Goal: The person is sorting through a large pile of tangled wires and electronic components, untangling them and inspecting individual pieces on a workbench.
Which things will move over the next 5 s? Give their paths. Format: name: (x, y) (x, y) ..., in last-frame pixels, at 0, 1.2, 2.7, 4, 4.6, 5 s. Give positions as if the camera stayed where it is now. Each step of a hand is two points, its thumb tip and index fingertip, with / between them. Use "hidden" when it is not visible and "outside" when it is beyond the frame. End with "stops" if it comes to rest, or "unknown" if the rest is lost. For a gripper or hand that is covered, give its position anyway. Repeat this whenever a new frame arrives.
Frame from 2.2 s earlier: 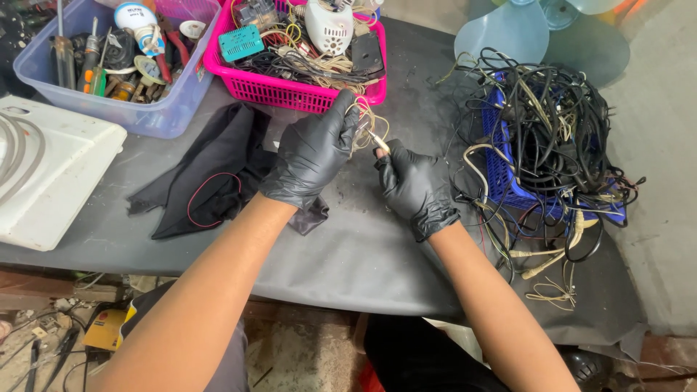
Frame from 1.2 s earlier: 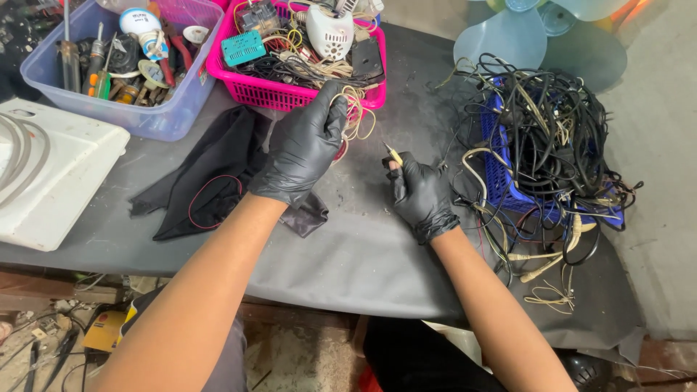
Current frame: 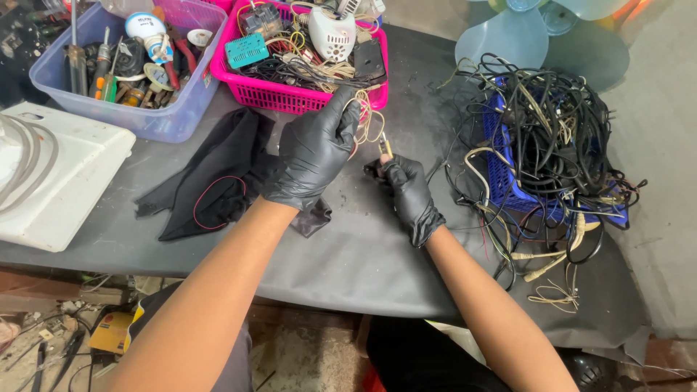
cream wired earphones: (367, 119) (367, 123) (363, 118) (383, 133) (378, 134) (382, 142)
pale yellow utility knife: (387, 152) (382, 152) (407, 146) (389, 159) (407, 180) (407, 180)
left hand: (352, 113)/(351, 81) (357, 116)/(355, 96) (352, 110)/(348, 94) (371, 129)/(372, 101) (364, 131)/(367, 107) (371, 140)/(377, 116)
right hand: (381, 149)/(377, 170) (381, 165)/(382, 152) (395, 146)/(385, 167) (386, 168)/(397, 171) (398, 140)/(403, 116) (371, 143)/(383, 131)

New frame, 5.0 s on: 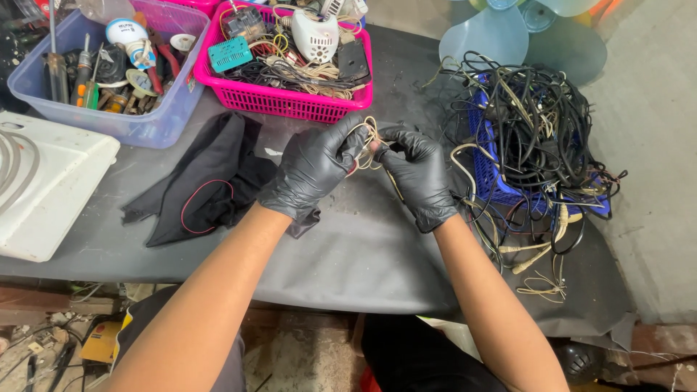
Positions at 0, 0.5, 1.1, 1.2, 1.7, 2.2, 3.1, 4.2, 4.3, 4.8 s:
cream wired earphones: (368, 142) (372, 133) (388, 132) (388, 132) (385, 135) (379, 152) (367, 156) (372, 154) (373, 153) (376, 147)
left hand: (356, 140)/(362, 116) (344, 141)/(350, 113) (330, 120)/(324, 92) (327, 124)/(330, 87) (340, 136)/(346, 94) (339, 136)/(349, 97) (342, 127)/(353, 99) stops
right hand: (358, 142)/(369, 131) (377, 136)/(384, 130) (389, 122)/(385, 120) (391, 121)/(387, 119) (387, 125)/(385, 127) (385, 151)/(379, 148) (363, 142)/(364, 128) (380, 132)/(384, 135) (381, 141)/(385, 137) (354, 148)/(363, 113)

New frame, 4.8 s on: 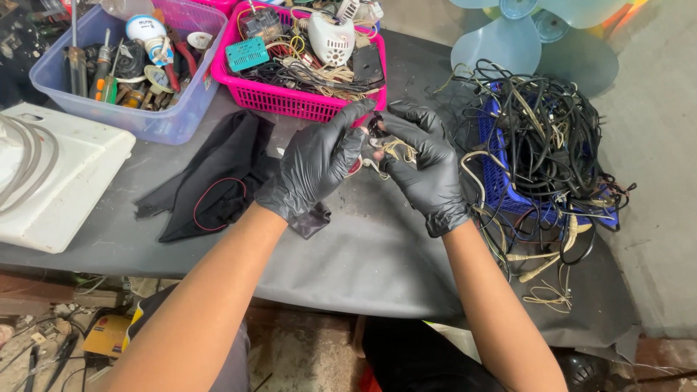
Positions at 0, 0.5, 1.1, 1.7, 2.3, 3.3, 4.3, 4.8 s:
cream wired earphones: (392, 151) (388, 159) (390, 163) (386, 154) (385, 155) (379, 143) (344, 137) (324, 28)
left hand: (358, 133)/(368, 105) (361, 129)/(370, 102) (357, 126)/(368, 100) (354, 124)/(360, 97) (329, 160)/(346, 111) (374, 150)/(381, 100) (332, 141)/(341, 111) (285, 30)/(322, 16)
right hand: (369, 151)/(380, 117) (367, 146)/(372, 137) (364, 155)/(368, 144) (384, 147)/(404, 96) (394, 152)/(409, 115) (387, 143)/(391, 124) (354, 140)/(348, 133) (337, 48)/(330, 28)

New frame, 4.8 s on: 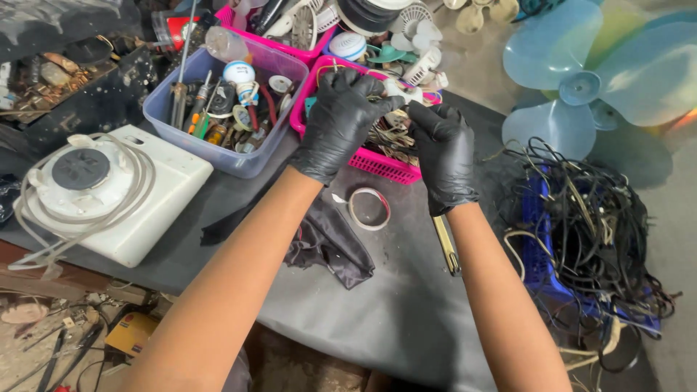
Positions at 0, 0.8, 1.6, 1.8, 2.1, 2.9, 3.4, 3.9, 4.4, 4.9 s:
cream wired earphones: (396, 96) hidden (352, 116) stops
narrow circuit board with cream wires: hidden hidden hidden hidden hidden (610, 230) (591, 218) (631, 228) (649, 217) (592, 221)
left hand: (367, 100)/(404, 95) (379, 163)/(382, 123) (434, 178)/(438, 130) (493, 213)/(508, 165) (568, 259)/(589, 207) (591, 284)/(602, 253) (600, 284)/(616, 254) (592, 286)/(604, 255) (601, 285)/(605, 257) (600, 223)/(598, 218)
right hand: (411, 124)/(409, 107) (371, 162)/(378, 130) (439, 172)/(442, 129) (518, 201)/(513, 159) (615, 237)/(615, 201) (629, 244)/(632, 226) (584, 220)/(596, 214) (651, 230)/(663, 232) (652, 231)/(664, 222) (622, 231)/(632, 225)

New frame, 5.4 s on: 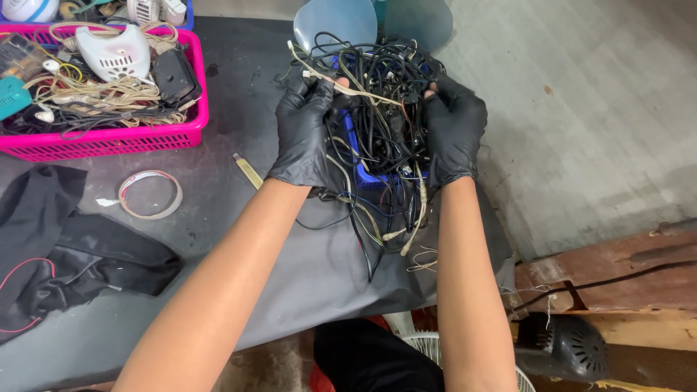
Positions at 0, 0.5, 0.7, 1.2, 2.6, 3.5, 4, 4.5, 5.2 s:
narrow circuit board with cream wires: (359, 94) (369, 102) (374, 106) (375, 107) (374, 100) (325, 86) (299, 101) (242, 91) (206, 152)
left hand: (336, 79)/(335, 79) (334, 89)/(336, 89) (336, 95)/(341, 93) (350, 94)/(344, 87) (371, 103)/(375, 94) (284, 59)/(297, 47) (256, 57)/(265, 62) (201, 69)/(187, 39) (183, 126)/(188, 108)
right hand: (429, 91)/(431, 82) (410, 94)/(412, 119) (414, 84)/(405, 80) (408, 103)/(397, 83) (382, 81)/(383, 67) (410, 85)/(405, 58) (302, 106)/(304, 92) (220, 108)/(211, 105) (174, 170)/(178, 147)

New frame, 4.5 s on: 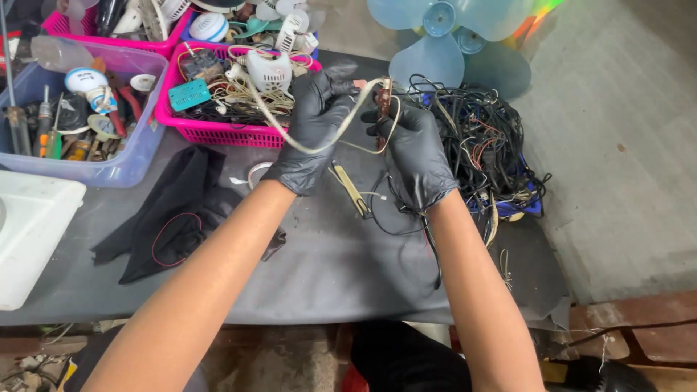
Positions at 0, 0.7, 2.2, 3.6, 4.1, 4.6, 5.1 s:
narrow circuit board with cream wires: (384, 112) (337, 154) (325, 168) (335, 163) stops
left hand: (360, 93)/(360, 72) (323, 131)/(330, 119) (330, 161)/(328, 155) (340, 166)/(343, 166) (333, 170)/(331, 174) (346, 167)/(351, 162) (342, 171)/(340, 172)
right hand: (368, 122)/(362, 119) (322, 162)/(325, 146) (329, 161)/(333, 152) (331, 162)/(336, 162) (338, 166)/(341, 163) (341, 163)/(342, 163) (330, 163)/(332, 169)

